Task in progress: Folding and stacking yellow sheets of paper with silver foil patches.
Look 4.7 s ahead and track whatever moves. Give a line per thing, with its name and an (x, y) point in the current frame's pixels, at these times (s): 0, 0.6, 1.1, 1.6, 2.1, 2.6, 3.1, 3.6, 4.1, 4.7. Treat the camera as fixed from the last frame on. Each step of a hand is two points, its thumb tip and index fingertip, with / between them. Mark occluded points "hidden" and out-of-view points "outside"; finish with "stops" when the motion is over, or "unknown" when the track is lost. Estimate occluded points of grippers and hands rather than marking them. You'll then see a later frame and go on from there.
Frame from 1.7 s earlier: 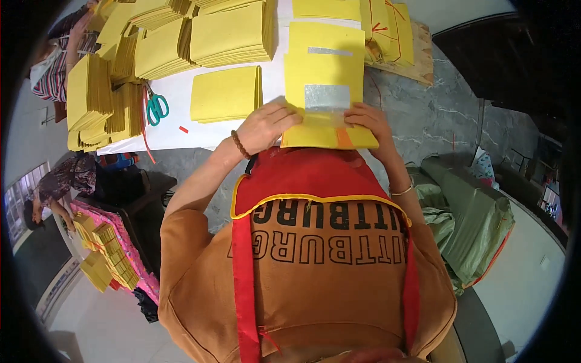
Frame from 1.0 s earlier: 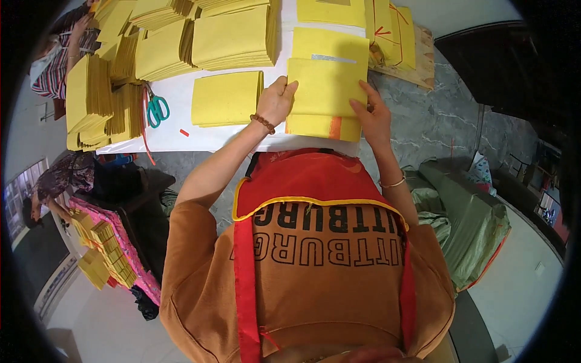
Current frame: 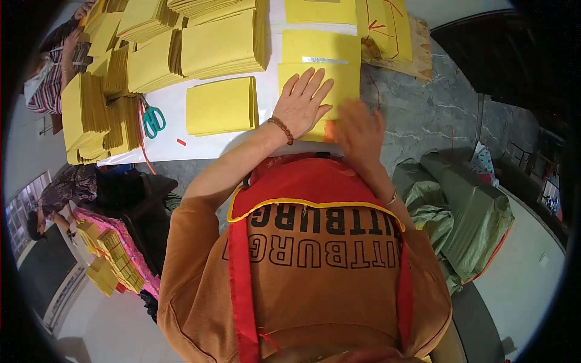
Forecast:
yellow paper with silver foil: (322, 91) (319, 88) (216, 105) (226, 104) (219, 105) stops
yellow paper with silver foil: (321, 50) (321, 50) (321, 50) (321, 50) (321, 50) (321, 83) (321, 82) (319, 83) (321, 86) (320, 104)
left hand: (327, 107)/(330, 82) (322, 111)/(332, 86) (218, 117)/(226, 95) (227, 127)/(232, 100) (299, 139)/(310, 115) (314, 128)/(310, 124) (311, 123)/(310, 122) (310, 121)/(310, 120) (296, 129)/(309, 108) (288, 125)/(295, 116)
right hand: (340, 124)/(345, 104) (366, 110)/(359, 98) (380, 104)/(375, 93) (357, 112)/(356, 103) (348, 113)/(346, 104) (350, 111)/(347, 104) (354, 107)/(347, 103) (372, 109)/(349, 107) (346, 121)/(347, 112) (346, 133)/(343, 121)

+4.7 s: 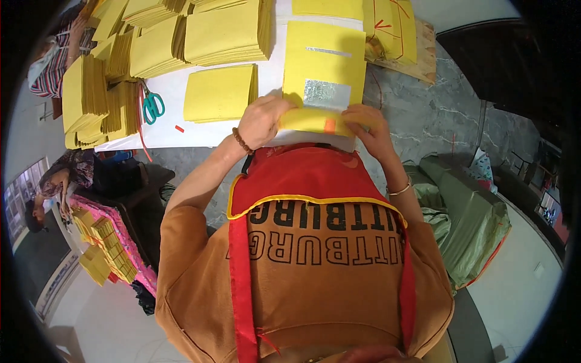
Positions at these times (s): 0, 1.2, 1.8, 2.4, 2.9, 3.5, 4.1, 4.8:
yellow paper with silver foil: (322, 95) (326, 83) (325, 81) (224, 91) (226, 92) (219, 92) stops
yellow paper with silver foil: (325, 41) (325, 41) (325, 41) (325, 41) (325, 41) (325, 41) (322, 75) (324, 75)
left hand: (288, 115)/(296, 106) (328, 99)/(333, 74) (325, 106)/(338, 80) (220, 102)/(230, 79) (226, 118)/(232, 88) (307, 131)/(317, 113) (312, 116)/(310, 114) (297, 121)/(305, 99)
right hand: (347, 126)/(345, 114) (347, 100)/(356, 81) (353, 119)/(349, 100) (378, 103)/(375, 94) (360, 108)/(360, 98) (348, 111)/(348, 101) (355, 106)/(348, 101) (346, 114)/(347, 104)

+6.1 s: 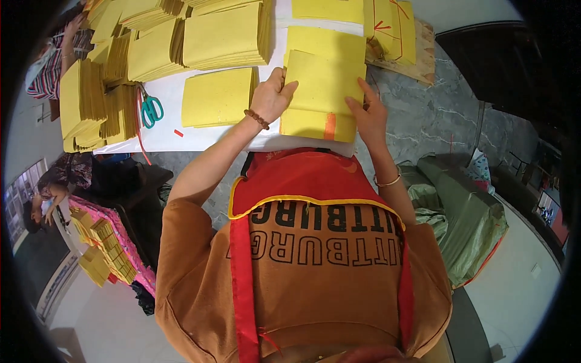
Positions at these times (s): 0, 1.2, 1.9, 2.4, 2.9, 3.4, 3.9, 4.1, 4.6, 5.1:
yellow paper with silver foil: (324, 84) (322, 85) (218, 95) (222, 96) (215, 96) stops
yellow paper with silver foil: (327, 43) (327, 43) (327, 43) (327, 43) (327, 43) (322, 83) (323, 82) (323, 81) (323, 79) (325, 90)
left hand: (295, 83)/(286, 82) (325, 110)/(336, 83) (214, 110)/(224, 88) (221, 123)/(226, 90) (306, 133)/(316, 118) (309, 115)/(310, 110) (306, 136)/(323, 126) (305, 135)/(321, 123) (309, 120)/(313, 105) (286, 105)/(298, 93)
right hand: (348, 99)/(358, 80) (356, 115)/(350, 100) (368, 108)/(363, 98) (349, 115)/(349, 107) (343, 116)/(344, 106) (362, 108)/(346, 106) (364, 106)/(346, 106) (366, 107)/(346, 106) (346, 114)/(348, 102) (353, 119)/(357, 107)

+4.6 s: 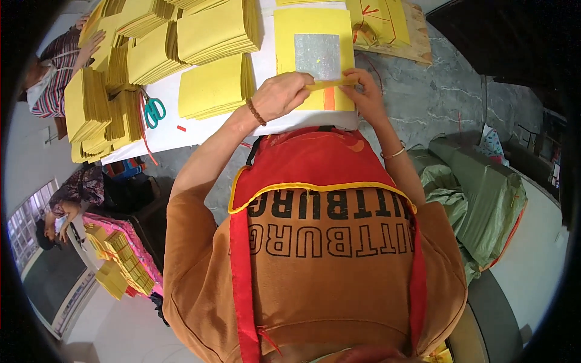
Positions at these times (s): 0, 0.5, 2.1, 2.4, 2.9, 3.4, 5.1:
yellow paper with silver foil: (315, 56) (318, 65) (317, 65) (319, 66) (318, 60) (209, 86) (209, 85)
yellow paper with silver foil: hidden hidden (310, 21) (310, 21) (310, 21) (310, 21) (316, 63)
left hand: (307, 96)/(308, 82) (282, 86)/(292, 72) (323, 71)/(324, 51) (324, 72)/(325, 51) (323, 81)/(327, 56) (207, 101)/(216, 77) (306, 96)/(307, 96)
right hand: (345, 89)/(345, 77) (351, 92)/(353, 78) (346, 76)/(353, 59) (332, 105)/(336, 81) (377, 67)/(366, 60) (363, 74)/(358, 67) (350, 85)/(344, 81)

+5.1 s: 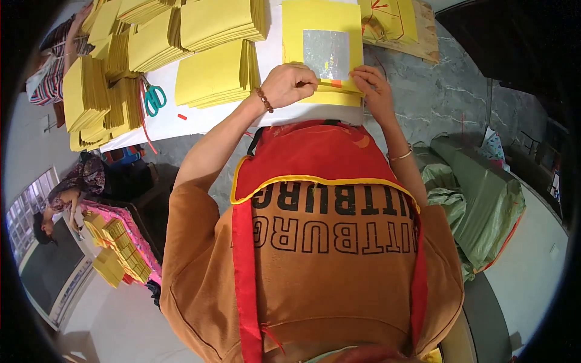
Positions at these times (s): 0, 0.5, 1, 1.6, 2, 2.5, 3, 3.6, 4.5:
yellow paper with silver foil: (323, 54) (324, 54) (326, 63) (325, 57) (323, 57) (322, 57) (324, 57) (287, 58) (218, 72)
left hand: (312, 88)/(312, 87) (312, 91)/(311, 78) (286, 78)/(303, 73) (295, 61)/(290, 66) (293, 60)/(285, 58) (334, 72)/(332, 46) (334, 80)/(334, 53) (292, 74)/(303, 47) (218, 101)/(224, 69)
right hand: (357, 79)/(351, 75) (352, 87)/(351, 77) (352, 88)/(351, 76) (350, 71)/(357, 51) (347, 68)/(354, 52) (346, 68)/(354, 52) (337, 100)/(343, 75) (384, 67)/(372, 59) (351, 79)/(349, 70)

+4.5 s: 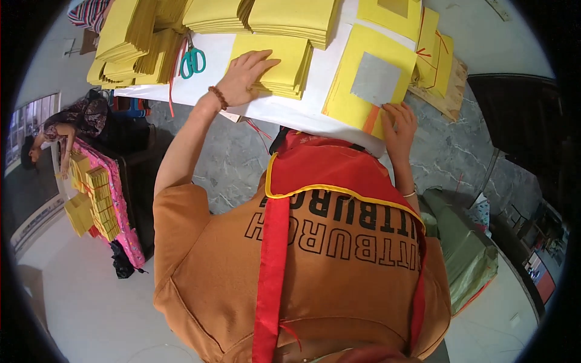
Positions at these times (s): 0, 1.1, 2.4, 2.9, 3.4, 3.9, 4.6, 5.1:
yellow paper with silver foil: (372, 81) (370, 79) (373, 98) (368, 81) (368, 80) (369, 82) (384, 84) (268, 59)
left hand: (257, 88)/(277, 61) (351, 109)/(349, 108) (341, 91)/(334, 89) (342, 69)/(330, 76) (362, 78)/(361, 57) (367, 98)/(374, 76) (357, 85)/(376, 72) (257, 72)/(273, 56)
right hand: (385, 115)/(386, 106) (397, 107)/(384, 108) (389, 120)/(392, 108) (390, 101)/(399, 88) (390, 97)/(397, 86) (372, 117)/(387, 98) (435, 112)/(429, 99) (413, 108)/(404, 100)

